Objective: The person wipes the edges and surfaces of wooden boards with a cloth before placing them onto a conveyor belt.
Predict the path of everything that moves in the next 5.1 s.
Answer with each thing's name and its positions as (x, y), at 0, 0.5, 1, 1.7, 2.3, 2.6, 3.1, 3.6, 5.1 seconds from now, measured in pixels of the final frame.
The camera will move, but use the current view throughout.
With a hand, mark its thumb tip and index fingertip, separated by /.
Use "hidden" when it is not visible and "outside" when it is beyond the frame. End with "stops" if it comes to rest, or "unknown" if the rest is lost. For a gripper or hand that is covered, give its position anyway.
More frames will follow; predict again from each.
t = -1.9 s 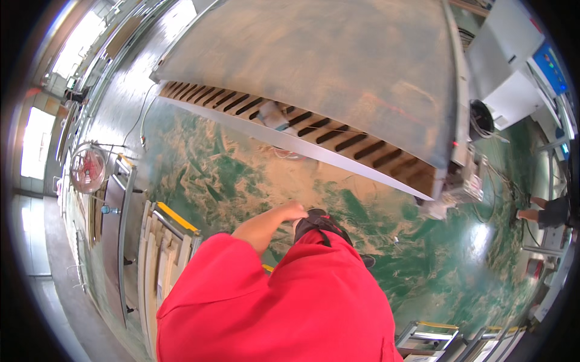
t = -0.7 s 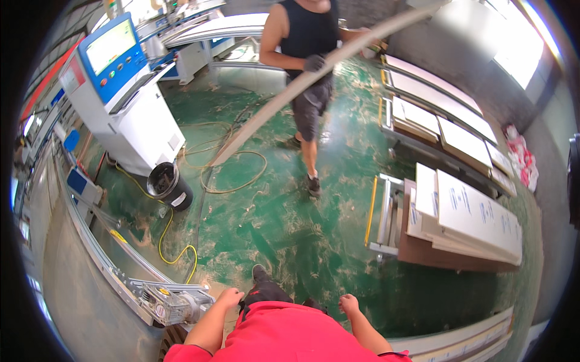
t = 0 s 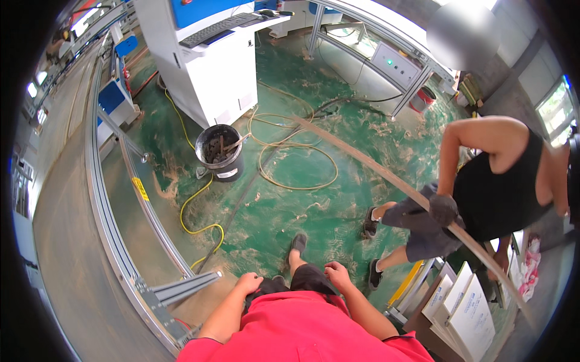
left hand: (262, 279)/(257, 279) (240, 224)/(236, 230) (272, 160)/(270, 165) (343, 92)/(341, 92) (413, 108)/(409, 109) (454, 113)/(451, 114) (466, 92)/(465, 93) (455, 75)/(453, 75) (460, 79)/(459, 79)
right hand: (326, 269)/(325, 266) (319, 184)/(318, 183) (370, 155)/(371, 156) (383, 170)/(379, 172) (445, 152)/(444, 152) (446, 164)/(445, 164) (467, 159)/(466, 159) (484, 136)/(484, 136) (471, 101)/(470, 101)

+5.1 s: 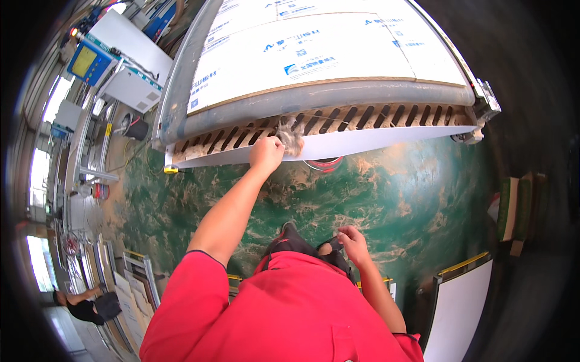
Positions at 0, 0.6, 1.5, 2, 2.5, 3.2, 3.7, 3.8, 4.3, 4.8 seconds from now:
dirty gray-brown cloth: (290, 137) (298, 200) (362, 206) (375, 65) (366, 97) (397, 70) (361, 206) (351, 140) hidden hidden
left hand: (281, 142)/(278, 143) (301, 197)/(300, 195) (224, 291)/(226, 294) (208, 261)/(210, 261) (235, 294)/(236, 294) (229, 286)/(231, 286) (240, 286)/(242, 286) (231, 286)/(233, 286) (191, 267)/(193, 268) (158, 259)/(161, 259)
right hand: (341, 235)/(339, 231) (300, 202)/(301, 191) (366, 189)/(374, 186) (377, 87)/(380, 85) (376, 105)/(377, 107) (400, 91)/(401, 91) (367, 199)/(372, 200) (359, 137)/(361, 144) (288, 231)/(291, 231) (200, 204)/(208, 198)

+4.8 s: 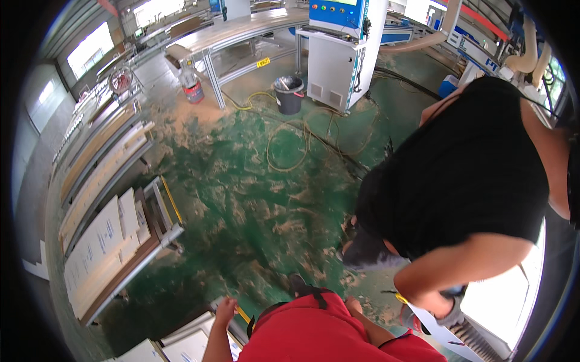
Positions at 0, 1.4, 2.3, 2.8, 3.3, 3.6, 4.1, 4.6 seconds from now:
dirty gray-brown cloth: hidden (242, 167) (204, 126) (170, 86) (163, 80) (163, 68) (170, 52) (180, 50)
left hand: (234, 301)/(236, 302) (162, 208)/(163, 212) (143, 115)/(143, 117) (141, 127)/(141, 129) (142, 104)/(142, 106) (146, 83)/(146, 84) (153, 68)/(153, 69) (175, 45)/(175, 45)
right hand: (340, 301)/(347, 300) (234, 161)/(242, 163) (204, 123)/(207, 125) (172, 85)/(173, 86) (165, 79)/(165, 79) (164, 68)/(165, 67) (170, 53)/(171, 51) (179, 47)/(182, 47)

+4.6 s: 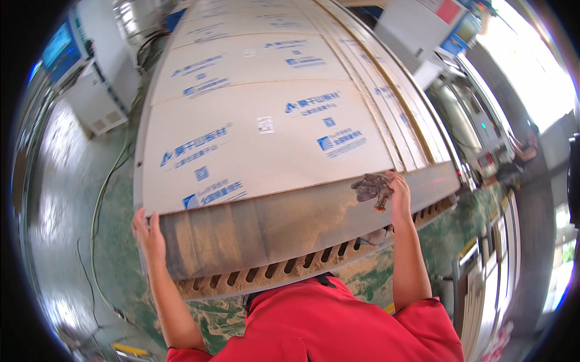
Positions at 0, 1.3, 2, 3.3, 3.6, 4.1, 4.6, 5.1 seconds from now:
dirty gray-brown cloth: (373, 189) (375, 188) (374, 185) (240, 218) (248, 220) (253, 221) (277, 229) (276, 253)
long narrow wooden strip: (359, 77) (359, 77) (359, 77) (355, 77) (353, 74) (365, 61) (364, 76) (353, 78)
left hand: (155, 214)/(145, 209) (158, 198)/(144, 196) (172, 203)/(147, 193) (234, 219)/(231, 212) (240, 221)/(238, 214) (246, 225)/(244, 217) (274, 230)/(276, 223) (272, 252)/(273, 246)
right hand: (393, 183)/(387, 174) (389, 175)/(387, 177) (389, 173)/(387, 175) (398, 175)/(398, 167) (399, 172)/(400, 165) (419, 172)/(424, 162) (436, 213)/(443, 202) (403, 221)/(412, 221)

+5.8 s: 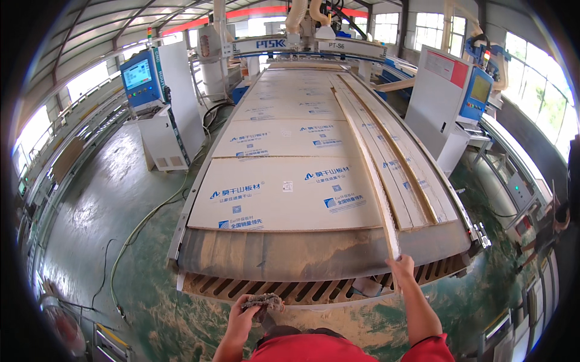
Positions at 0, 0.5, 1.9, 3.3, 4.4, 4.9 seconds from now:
dirty gray-brown cloth: (264, 304) (271, 312) outside hidden hidden hidden
long narrow wooden strip: (362, 150) (361, 122) (53, 296) hidden hidden hidden
left hand: (258, 304)/(257, 299) (268, 315)/(267, 308) outside unknown
right hand: (387, 261)/(397, 265) (406, 258)/(414, 247) (91, 324)/(89, 318) unknown

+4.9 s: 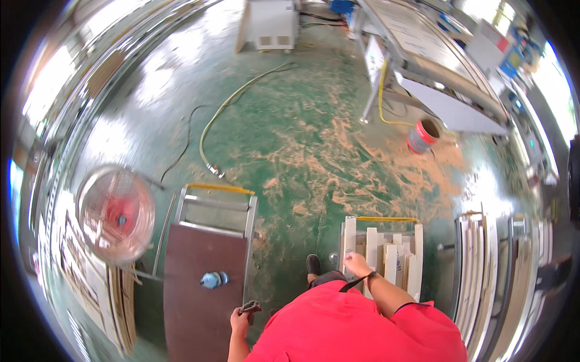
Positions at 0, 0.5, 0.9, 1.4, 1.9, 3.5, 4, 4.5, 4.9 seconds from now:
dirty gray-brown cloth: (250, 310) (256, 227) (300, 131) (388, 91) (393, 88) (231, 36) (256, 34) (235, 39) (226, 18)
left hand: (248, 310)/(247, 309) (250, 223)/(250, 223) (297, 124)/(298, 126) (386, 89)/(388, 89) (388, 87)/(385, 81) (230, 105)/(230, 106) (198, 69)/(197, 71) (189, 59)/(187, 60) (194, 49)/(193, 50)
right hand: (344, 261)/(345, 260) (346, 245)/(346, 244) (382, 183)/(381, 184) (396, 96)/(399, 91) (399, 93)/(399, 88) (233, 35)/(231, 36) (254, 34)/(256, 35) (232, 39)/(235, 40) (226, 18)/(228, 18)

